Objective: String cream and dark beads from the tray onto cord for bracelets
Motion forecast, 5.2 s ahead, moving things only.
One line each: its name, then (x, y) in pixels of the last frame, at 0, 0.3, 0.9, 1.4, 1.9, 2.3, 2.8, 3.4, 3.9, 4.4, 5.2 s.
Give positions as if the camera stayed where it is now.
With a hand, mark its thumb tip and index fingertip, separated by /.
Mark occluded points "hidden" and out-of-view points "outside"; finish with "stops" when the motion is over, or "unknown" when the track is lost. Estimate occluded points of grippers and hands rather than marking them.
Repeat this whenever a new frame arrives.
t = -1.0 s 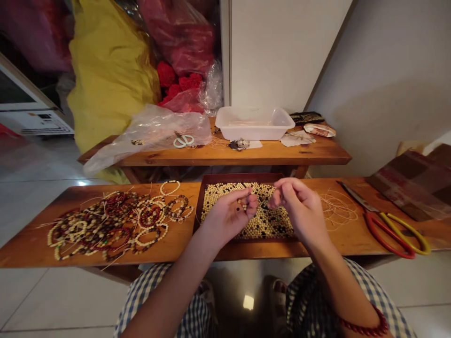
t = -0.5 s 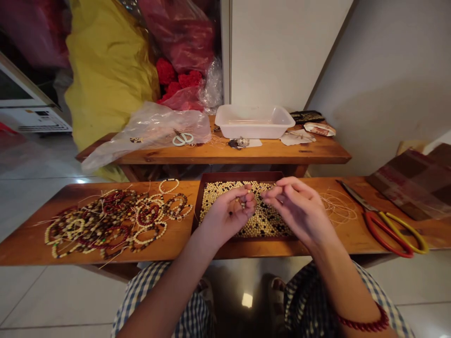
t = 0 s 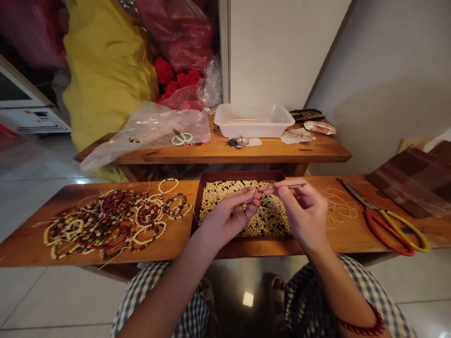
beading needle with cream and dark beads: (280, 188) (280, 188) (271, 192) (268, 194) (257, 200) (255, 201) (254, 204) (254, 204) (255, 204) stops
left hand: (255, 194)/(256, 191) (257, 196)/(258, 192) (256, 194)/(255, 193) (243, 190)/(250, 186) (242, 198)/(251, 180) (245, 202)/(253, 182) (249, 202)/(258, 183) (242, 193)/(255, 183) (240, 193)/(258, 182) (241, 193)/(259, 184) (250, 203)/(258, 182)
right hand: (280, 188)/(276, 186) (281, 189)/(277, 187) (275, 195)/(270, 191) (267, 195)/(264, 198) (264, 204)/(259, 208) (263, 206)/(258, 209) (263, 208)/(257, 210) (260, 207)/(258, 214) (262, 205)/(258, 211) (263, 208)/(260, 212) (267, 207)/(265, 213)

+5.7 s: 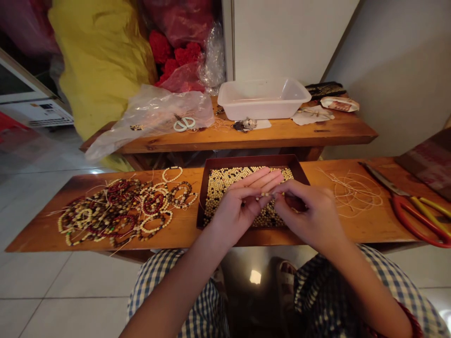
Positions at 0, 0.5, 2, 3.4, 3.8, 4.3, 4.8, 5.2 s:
beading needle with cream and dark beads: (270, 194) (269, 190) (266, 190) (262, 190) (273, 186) (275, 187) (272, 190) (269, 191)
left hand: (264, 191)/(274, 169) (255, 181)/(258, 164) (251, 174)/(272, 165) (256, 173)/(275, 165) (248, 177)/(252, 155) (255, 188)/(249, 154) (258, 184)/(250, 154) (258, 182)/(250, 155)
right hand: (279, 199)/(276, 203) (276, 194)/(274, 200) (274, 193)/(268, 198) (268, 196)/(268, 194) (282, 187)/(277, 188) (288, 195)/(280, 193) (289, 197)/(277, 194) (286, 197)/(276, 194)

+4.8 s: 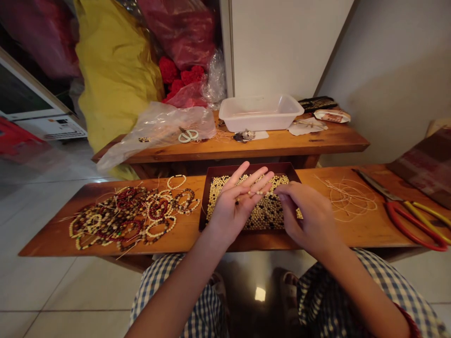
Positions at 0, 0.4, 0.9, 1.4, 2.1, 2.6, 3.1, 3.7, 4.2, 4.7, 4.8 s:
beading needle with cream and dark beads: (268, 193) (265, 194) (258, 194) (257, 198) (253, 202) (247, 203) (247, 204) (245, 204) (261, 187) (258, 201) (257, 203)
left hand: (254, 188)/(248, 161) (255, 186)/(248, 162) (250, 183)/(240, 160) (228, 171)/(240, 159) (229, 172)/(243, 159) (217, 170)/(236, 156) (219, 171)/(236, 155) (219, 171)/(236, 156) (237, 172)/(256, 162) (253, 187)/(259, 190) (249, 187)/(256, 189)
right hand: (283, 200)/(272, 196) (280, 200)/(272, 197) (268, 201)/(263, 200) (268, 202)/(263, 206) (267, 209)/(261, 212) (263, 207)/(259, 213) (263, 212)/(257, 214) (258, 211)/(254, 214) (265, 203)/(264, 199) (262, 209)/(264, 212) (263, 210)/(265, 217)

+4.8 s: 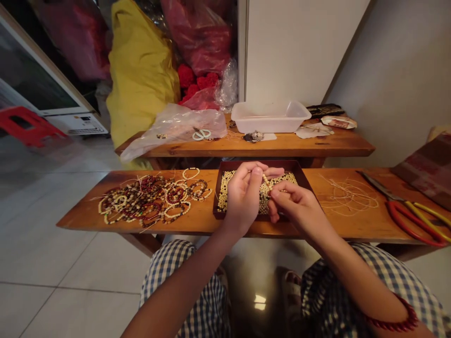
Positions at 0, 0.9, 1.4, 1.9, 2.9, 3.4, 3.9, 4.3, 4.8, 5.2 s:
beading needle with cream and dark beads: (267, 184) (346, 146) (340, 147) (284, 186) (289, 185) (297, 178) hidden hidden hidden hidden
thin beige bracelet cord: hidden (218, 174) (217, 193) (241, 164) (256, 167) (268, 175) (270, 171) (274, 175) stops
left hand: (262, 169)/(267, 172) (230, 167)/(230, 171) (219, 185)/(215, 193) (251, 170)/(251, 174) (261, 169)/(262, 175) (272, 177)/(266, 189) (277, 176)/(278, 182) (276, 174)/(276, 190) (275, 175)/(273, 187) (272, 176)/(272, 186)
right hand: (271, 191)/(273, 198) (335, 163)/(331, 168) (328, 162)/(326, 170) (287, 187)/(287, 194) (296, 190)/(292, 188) (306, 176)/(306, 178) (310, 170)/(311, 175) (306, 174)/(309, 181) (309, 171)/(311, 177) (310, 170)/(313, 175)

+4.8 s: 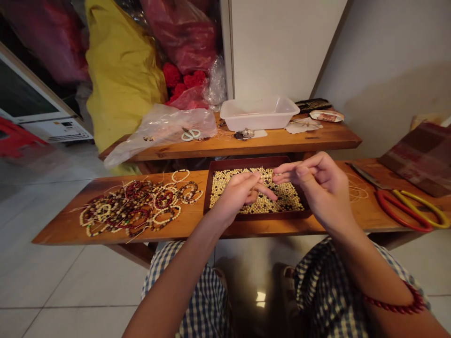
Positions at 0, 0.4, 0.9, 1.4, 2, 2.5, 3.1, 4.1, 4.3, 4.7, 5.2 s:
thin beige bracelet cord: (264, 174) (265, 175) (265, 175) (269, 177) (271, 180) (282, 175) (298, 178) (304, 173) (295, 176) (246, 178) (242, 176)
left hand: (264, 173)/(264, 185) (262, 173)/(262, 184) (263, 172)/(263, 187) (267, 177)/(269, 184) (273, 183)/(270, 184) (262, 182)/(262, 184) (250, 191)/(253, 195) (241, 193)/(241, 197) (240, 190)/(235, 195) (244, 182)/(234, 184) (223, 155)/(219, 159)
right hand: (297, 166)/(300, 172) (298, 165)/(302, 170) (303, 166)/(307, 171) (302, 165)/(306, 171) (299, 163)/(303, 170) (320, 153)/(325, 161) (341, 154)/(342, 160) (326, 161)/(328, 165) (303, 167)/(307, 173) (248, 186)/(250, 190) (243, 194)/(247, 205)

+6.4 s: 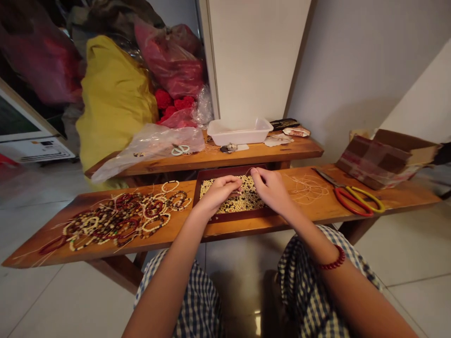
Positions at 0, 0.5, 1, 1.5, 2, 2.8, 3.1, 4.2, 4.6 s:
beading needle with cream and dark beads: hidden (279, 184) hidden hidden hidden hidden hidden (339, 200) (339, 200)
thin beige bracelet cord: (247, 173) (281, 164) (351, 164) (343, 183) (348, 186) hidden hidden hidden hidden
thin beige length of cord: hidden hidden hidden (305, 190) (300, 192) (320, 170) (316, 158) (207, 179) (197, 163)
left hand: (244, 184)/(243, 184) (270, 178)/(269, 171) (296, 175)/(296, 176) (291, 195)/(290, 199) (289, 194)/(289, 198) (319, 166)/(317, 170) (309, 157)/(310, 159) (194, 198)/(198, 199) (200, 185)/(201, 183)
right hand: (251, 171)/(256, 184) (283, 155)/(294, 169) (359, 153)/(363, 166) (346, 181)/(349, 182) (364, 175)/(369, 176) (322, 177)/(313, 169) (322, 170)/(314, 177) (224, 170)/(219, 173) (218, 174)/(215, 175)

